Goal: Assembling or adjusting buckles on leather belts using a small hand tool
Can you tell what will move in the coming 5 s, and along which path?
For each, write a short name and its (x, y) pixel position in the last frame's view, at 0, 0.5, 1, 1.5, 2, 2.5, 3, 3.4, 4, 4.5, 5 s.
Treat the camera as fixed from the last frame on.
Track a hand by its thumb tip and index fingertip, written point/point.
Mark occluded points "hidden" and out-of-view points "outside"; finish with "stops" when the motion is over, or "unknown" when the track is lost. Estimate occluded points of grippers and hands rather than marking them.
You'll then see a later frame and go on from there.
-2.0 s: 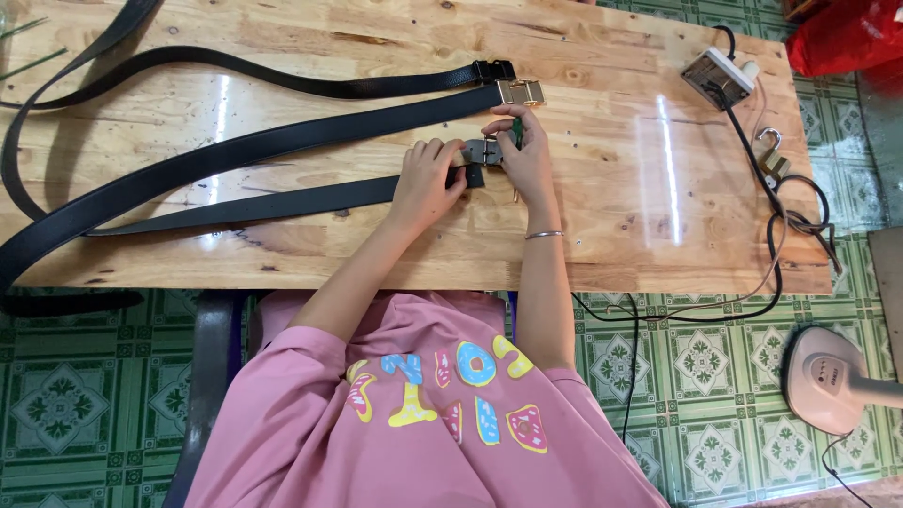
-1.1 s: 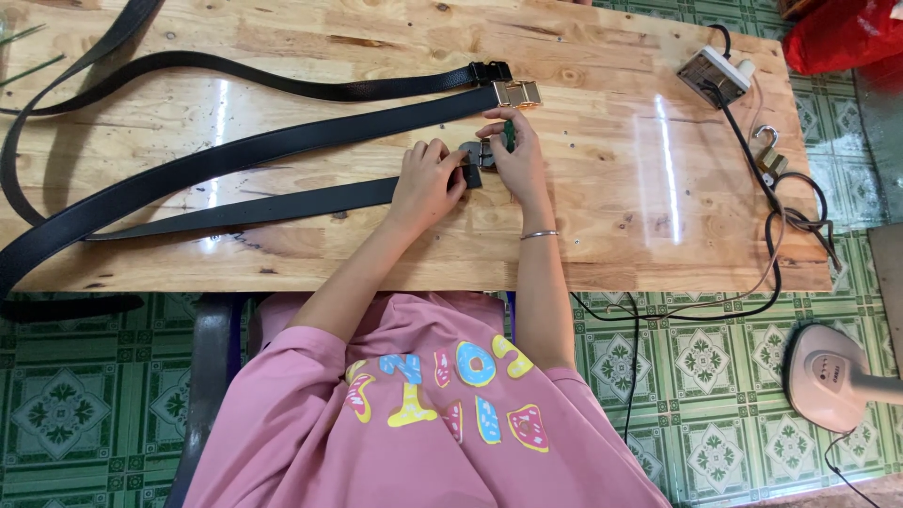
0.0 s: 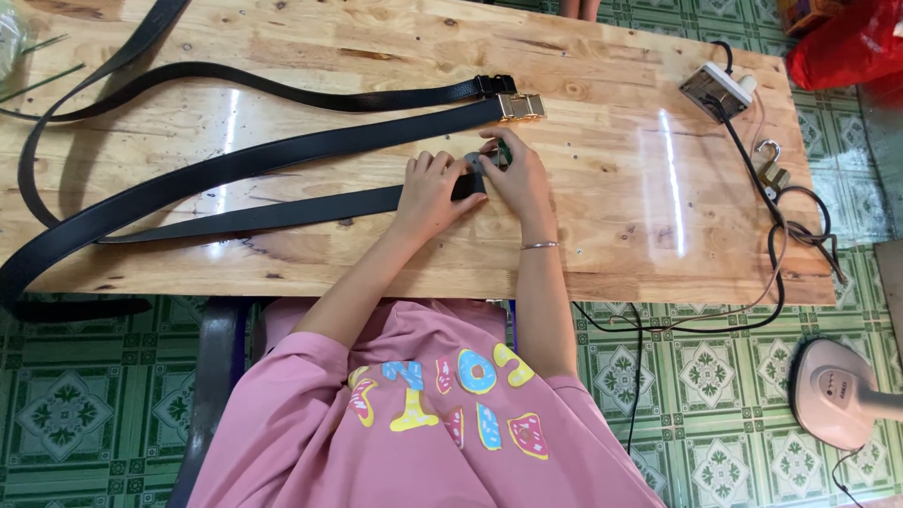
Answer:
green-handled screwdriver: (505, 152) (510, 151) (504, 153) (499, 157) (514, 152) (518, 148) (513, 151) (523, 154) stops
left hand: (481, 196)/(464, 168) (482, 187)/(457, 164) (475, 177)/(461, 154) (473, 179)/(463, 156) (481, 184)/(473, 164) (481, 187)/(476, 165) (479, 175)/(476, 166) stops
right hand: (483, 161)/(480, 136) (481, 159)/(489, 131) (478, 168)/(479, 141) (479, 171)/(475, 143) (484, 159)/(488, 137) (488, 155)/(493, 134) (495, 159)/(490, 145) (497, 159)/(506, 156) (498, 157)/(499, 150) stops

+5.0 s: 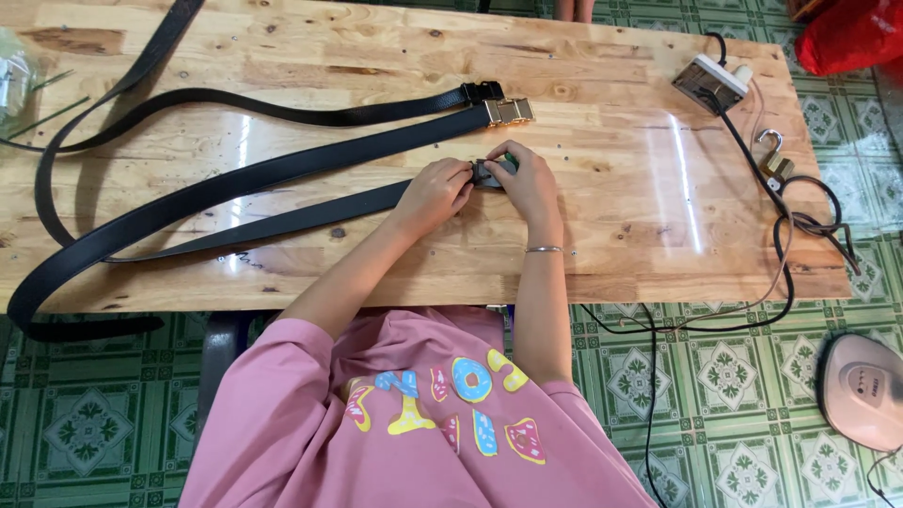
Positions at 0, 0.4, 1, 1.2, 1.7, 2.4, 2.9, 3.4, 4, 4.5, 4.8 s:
green-handled screwdriver: (508, 165) (509, 166) (512, 160) (518, 158) (535, 162) (522, 171) (529, 167) (508, 167) (509, 166) (547, 145) (521, 143)
right hand: (485, 165)/(487, 159) (487, 167)/(487, 159) (485, 166)/(488, 156) (486, 166)/(497, 153) (496, 158)/(506, 162) (484, 200)/(493, 159) (494, 188)/(502, 144) (476, 175)/(479, 161) (479, 173)/(479, 157) (542, 124)/(526, 124) (533, 122)/(519, 139)

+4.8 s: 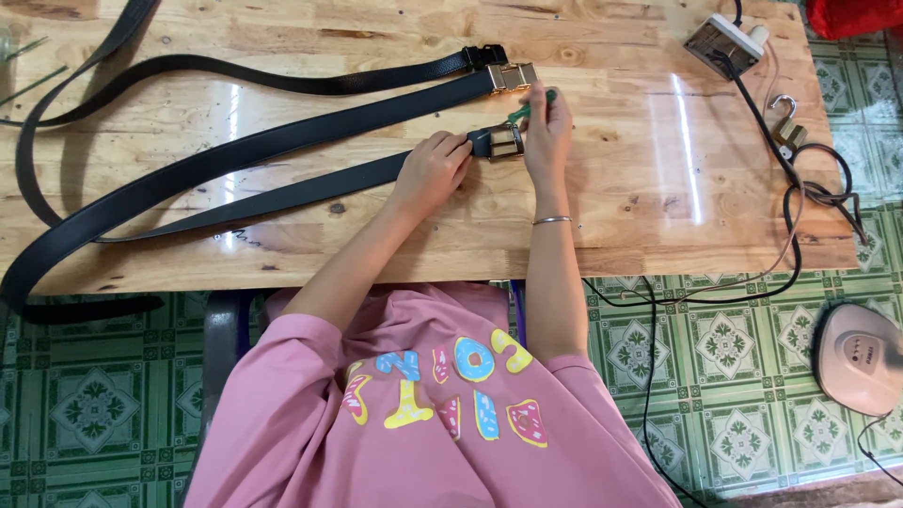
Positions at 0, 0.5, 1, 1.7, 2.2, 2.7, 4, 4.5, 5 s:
green-handled screwdriver: (526, 110) (540, 107) (538, 105) (494, 120) (504, 114) (511, 105) (513, 115) (496, 132) (488, 137)
silver pin buckle: (505, 141) (503, 138) (503, 135) (490, 137) (487, 136) hidden (496, 138) (483, 135) (470, 132)
left hand: (470, 156)/(470, 143) (467, 155)/(469, 143) (467, 155)/(467, 144) (467, 155)/(465, 149) (466, 153)/(467, 144) (419, 121)/(435, 117) (470, 109)/(471, 107) (466, 167)/(469, 153) (463, 166)/(467, 147)
right hand: (539, 87)/(524, 105) (549, 87)/(544, 104) (545, 87)/(539, 99) (507, 97)/(496, 110) (503, 100)/(499, 109) (500, 94)/(503, 109) (484, 106)/(483, 96) (478, 135)/(477, 132) (469, 139)/(471, 134)

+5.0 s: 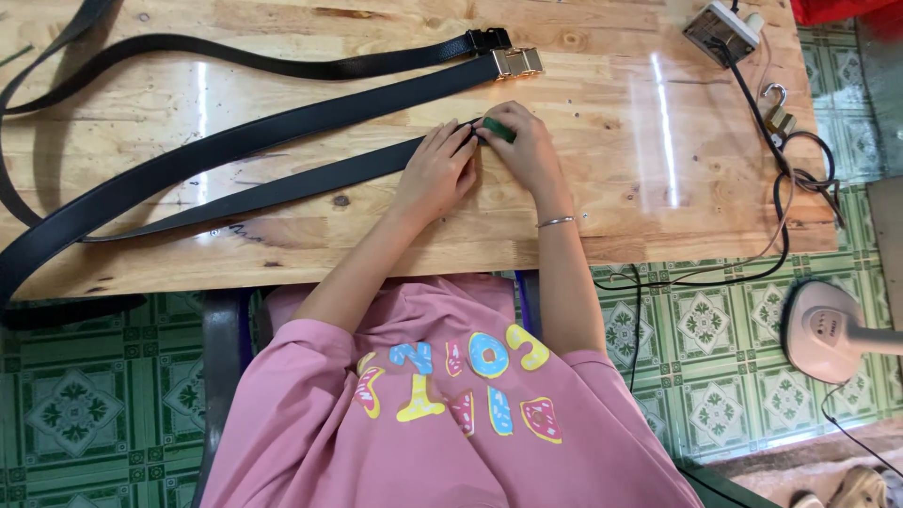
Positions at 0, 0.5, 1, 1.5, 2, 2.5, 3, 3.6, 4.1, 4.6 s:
green-handled screwdriver: (498, 130) (496, 134) (488, 149) (494, 144) (489, 131) (495, 125) (503, 114) (525, 99) stops
silver pin buckle: (481, 124) (475, 124) (506, 119) (506, 118) (504, 120) (503, 122) (501, 124) (496, 125) (493, 124) hidden
right hand: (479, 131)/(481, 126) (477, 127)/(475, 123) (474, 139)/(472, 135) (478, 145)/(477, 134) (479, 138)/(481, 125) (475, 137)/(482, 128) (476, 137)/(488, 116) (518, 85)/(500, 107) (514, 83)/(500, 105) (511, 83)/(496, 108)

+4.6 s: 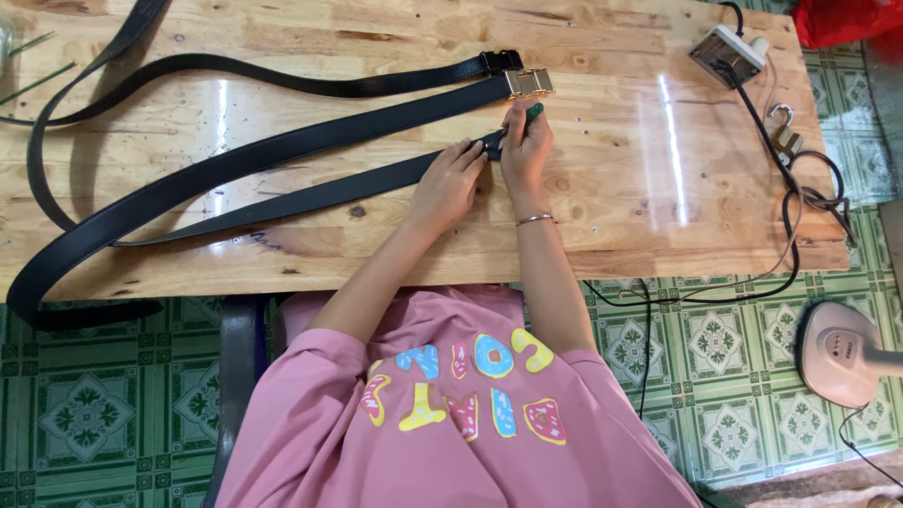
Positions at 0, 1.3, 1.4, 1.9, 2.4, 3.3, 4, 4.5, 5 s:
green-handled screwdriver: (531, 114) (512, 104) (511, 104) (506, 105) (509, 115) stops
silver pin buckle: hidden (494, 148) (494, 148) hidden hidden (525, 142) stops
left hand: (476, 175)/(487, 155) (422, 139)/(376, 100) (430, 142)/(401, 101) (481, 185)/(492, 155) stops
right hand: (524, 100)/(508, 124) (509, 114)/(494, 113) (505, 113)/(492, 114) (493, 112)/(499, 113) (485, 114)/(512, 127) (518, 109)/(523, 83) (504, 108)/(509, 87) (523, 107)/(519, 82) (525, 108)/(521, 75)

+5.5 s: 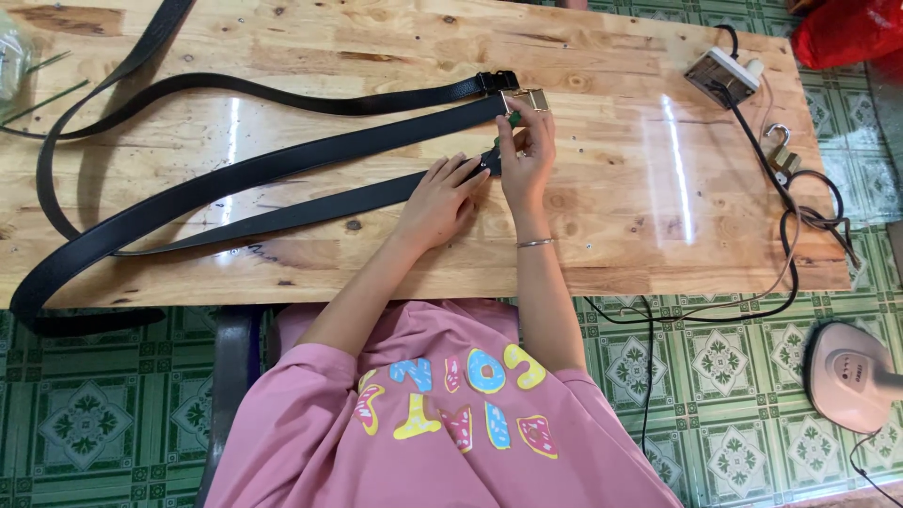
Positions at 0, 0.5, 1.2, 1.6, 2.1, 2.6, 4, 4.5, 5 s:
right hand: (503, 119)/(507, 102) (517, 125)/(524, 92) (506, 122)/(507, 106) (510, 123)/(512, 104) (505, 122)/(506, 106) (518, 123)/(511, 101) (516, 127)/(507, 100) (510, 127)/(509, 113) (513, 128)/(510, 110)

